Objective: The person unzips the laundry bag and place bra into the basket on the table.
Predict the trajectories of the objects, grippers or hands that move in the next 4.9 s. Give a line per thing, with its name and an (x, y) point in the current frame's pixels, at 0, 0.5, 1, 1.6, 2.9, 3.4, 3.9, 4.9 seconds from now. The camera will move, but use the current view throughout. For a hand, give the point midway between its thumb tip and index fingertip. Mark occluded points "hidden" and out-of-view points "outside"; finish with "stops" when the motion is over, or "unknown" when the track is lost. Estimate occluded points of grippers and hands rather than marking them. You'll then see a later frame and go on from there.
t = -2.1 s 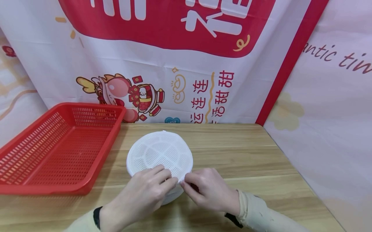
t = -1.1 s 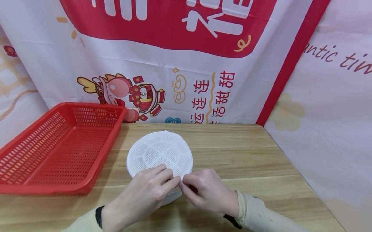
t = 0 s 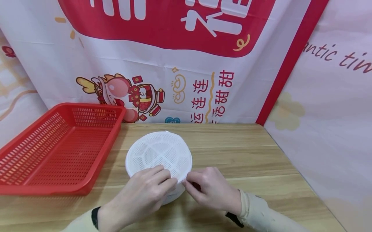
left hand: (172, 186) (174, 183) (171, 185) (172, 187) (167, 186) stops
right hand: (186, 185) (185, 187) (185, 187) (185, 187) (178, 187) stops

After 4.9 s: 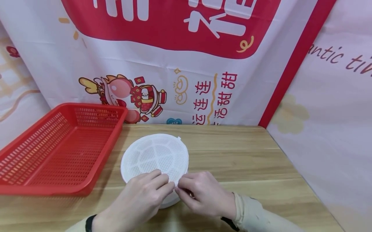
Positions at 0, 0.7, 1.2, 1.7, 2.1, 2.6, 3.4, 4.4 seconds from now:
left hand: (166, 188) (164, 192) (165, 186) (161, 188) (160, 188) (160, 188) (157, 183) (159, 183)
right hand: (180, 191) (181, 190) (174, 191) (177, 189) (178, 189) (176, 188) (171, 187) (174, 185)

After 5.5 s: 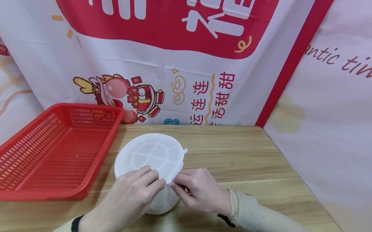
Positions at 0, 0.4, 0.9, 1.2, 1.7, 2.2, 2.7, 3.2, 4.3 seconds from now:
right hand: (171, 187) (173, 186) (174, 184) (170, 184) (170, 186) (174, 183) (178, 180) (181, 177) (190, 167)

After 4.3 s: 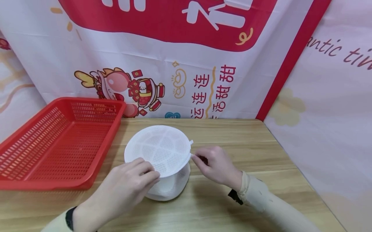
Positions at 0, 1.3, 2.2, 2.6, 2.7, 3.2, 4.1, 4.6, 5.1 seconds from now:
left hand: (155, 180) (148, 159) (133, 156) (133, 155) (134, 155) (136, 155) (139, 155) stops
right hand: (191, 160) (166, 172) (163, 170) (166, 160) (168, 157) (177, 150) (205, 144) (211, 145) (222, 148)

